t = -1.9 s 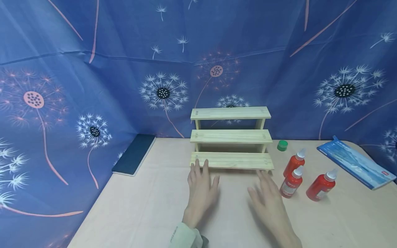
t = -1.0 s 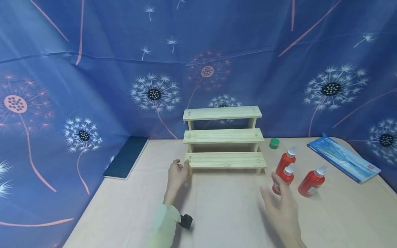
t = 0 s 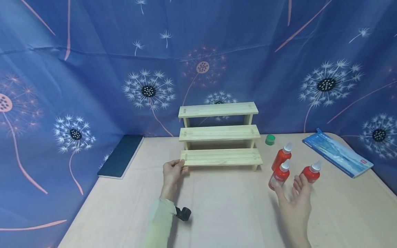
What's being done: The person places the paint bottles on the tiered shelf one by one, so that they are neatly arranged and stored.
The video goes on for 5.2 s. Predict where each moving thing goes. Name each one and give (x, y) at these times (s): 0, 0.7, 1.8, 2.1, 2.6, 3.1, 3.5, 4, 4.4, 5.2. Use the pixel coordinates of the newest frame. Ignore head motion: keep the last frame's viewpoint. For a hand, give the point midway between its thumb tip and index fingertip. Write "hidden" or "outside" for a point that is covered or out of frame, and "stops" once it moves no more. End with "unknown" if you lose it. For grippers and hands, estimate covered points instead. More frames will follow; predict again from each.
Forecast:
red paint bottle: (279, 176) (280, 175) (265, 163) (260, 149) (257, 124) (256, 103) (253, 96) (249, 96) stops
right hand: (296, 180) (287, 172) (271, 158) (263, 145) (262, 118) (260, 95) (257, 89) (253, 90) (254, 91) (268, 121)

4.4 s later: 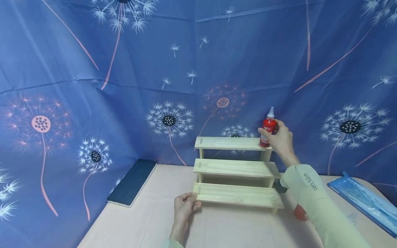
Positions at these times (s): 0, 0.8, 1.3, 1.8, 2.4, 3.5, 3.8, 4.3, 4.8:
red paint bottle: (342, 228) (342, 228) (342, 228) (342, 228) (342, 228) (342, 230) (342, 233) (323, 219) (292, 190)
right hand: (273, 124) (289, 156) (298, 193) (319, 224) outside (347, 229) (347, 230) (325, 214) (290, 186)

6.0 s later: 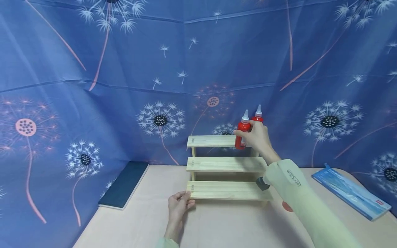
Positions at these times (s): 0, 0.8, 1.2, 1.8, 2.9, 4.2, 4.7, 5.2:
red paint bottle: (243, 132) (232, 127) stops
orange-red paint bottle: (287, 205) (287, 205) (287, 205) (287, 205) (287, 205) (287, 205) (300, 191) (297, 191)
right hand: (244, 127) (233, 123) (233, 123) (239, 125) (271, 179) (311, 199) (302, 192) (298, 193)

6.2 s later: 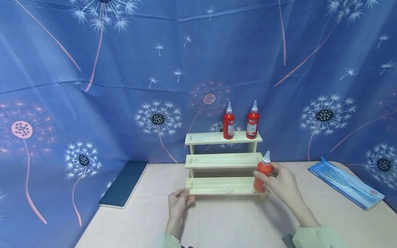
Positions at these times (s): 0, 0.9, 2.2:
orange-red paint bottle: (262, 174) (224, 146) (209, 124)
right hand: (264, 169) (224, 142) (211, 120)

